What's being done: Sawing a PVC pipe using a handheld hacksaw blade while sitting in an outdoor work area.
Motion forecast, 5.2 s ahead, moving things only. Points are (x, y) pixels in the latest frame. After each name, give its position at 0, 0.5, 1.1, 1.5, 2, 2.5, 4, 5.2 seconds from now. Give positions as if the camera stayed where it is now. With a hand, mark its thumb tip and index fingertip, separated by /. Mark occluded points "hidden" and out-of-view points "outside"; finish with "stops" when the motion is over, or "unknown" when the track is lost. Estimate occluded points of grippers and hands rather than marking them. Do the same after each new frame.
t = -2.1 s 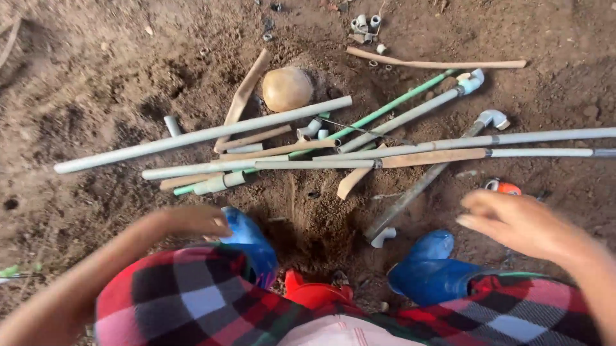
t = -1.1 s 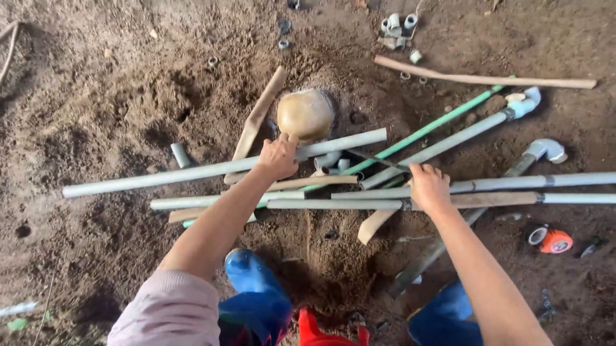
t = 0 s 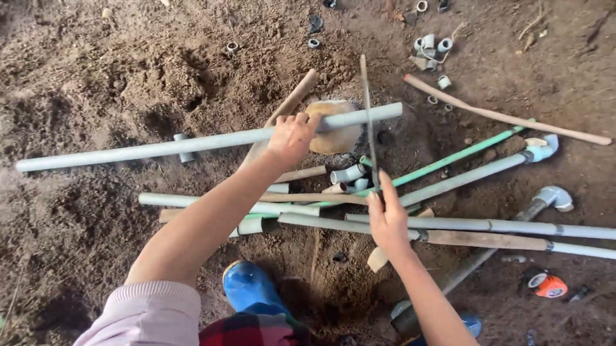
long straight gray PVC pipe: (214, 142) (197, 144) (202, 144) (200, 141) (199, 141) (203, 144) (274, 139) hidden
hacksaw blade with dark handle: (371, 130) (346, 138) (345, 135) (339, 141) (338, 140) (344, 135) (362, 144) (342, 145)
left hand: (312, 137)/(313, 124) (317, 127)/(314, 122) (315, 126)/(312, 123) (314, 123)/(312, 121) (313, 126)/(312, 122) stops
right hand: (373, 194)/(380, 174) (361, 186)/(357, 171) (358, 189)/(358, 172) (356, 193)/(355, 178) (351, 192)/(350, 178) (350, 185)/(351, 167) (370, 201)/(368, 176) (349, 193)/(346, 172)

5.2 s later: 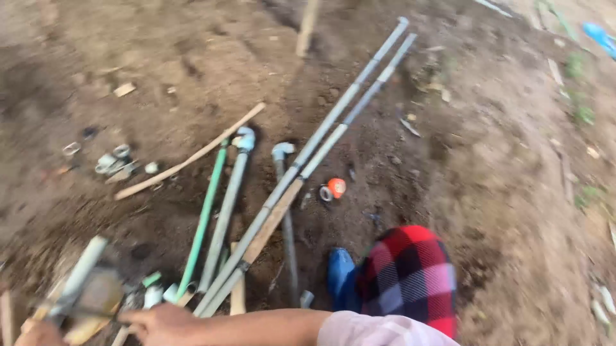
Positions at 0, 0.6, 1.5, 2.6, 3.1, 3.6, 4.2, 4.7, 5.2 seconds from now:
hacksaw blade with dark handle: (85, 311) (48, 322) (54, 315) (55, 313) (55, 311) (61, 328) (50, 311) (51, 316) (77, 311)
right hand: (135, 330)/(120, 317) (101, 345)/(95, 325) (106, 330)/(102, 312) (107, 327)/(104, 310) (114, 327)/(109, 310) outside/(102, 329) (119, 328)/(112, 310) (107, 335)/(99, 317) (129, 331)/(121, 313)

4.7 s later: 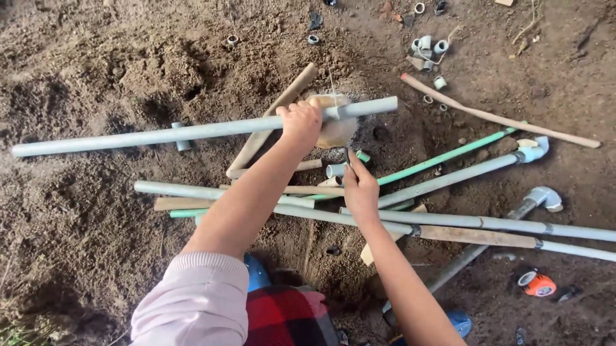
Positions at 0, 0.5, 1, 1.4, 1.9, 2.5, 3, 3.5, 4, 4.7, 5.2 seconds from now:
hacksaw blade with dark handle: (340, 121) (342, 133) (344, 136) (343, 136) (338, 121) (339, 122) (340, 135) (343, 132) (338, 122) (341, 135) (344, 128)
right hand: (347, 172)/(350, 154) (349, 183)/(353, 164) (351, 192)/(354, 174) (348, 192)/(351, 175) (347, 181)/(350, 162) (344, 181)/(347, 160) (346, 189)/(349, 171) (349, 190)/(352, 169) (346, 177)/(349, 157) (348, 187)/(351, 169) (353, 185)/(357, 165)

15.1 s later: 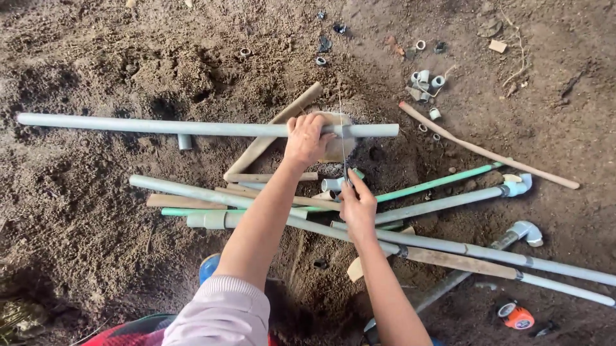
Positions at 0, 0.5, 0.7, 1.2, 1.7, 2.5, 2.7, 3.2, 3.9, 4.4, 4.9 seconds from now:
hacksaw blade with dark handle: (343, 139) (344, 151) (344, 141) (341, 154) (344, 162) (345, 164) (343, 140) (345, 157) (345, 146) (345, 160) (348, 142)
right hand: (347, 188)/(350, 177) (345, 201)/(350, 188) (346, 194)/(351, 181) (343, 206)/(349, 192) (347, 199)/(350, 192) (347, 203)/(352, 197) (346, 183)/(350, 175) (346, 196)/(352, 188) (351, 193)/(351, 187) (347, 205)/(352, 192) (348, 188)/(352, 178)

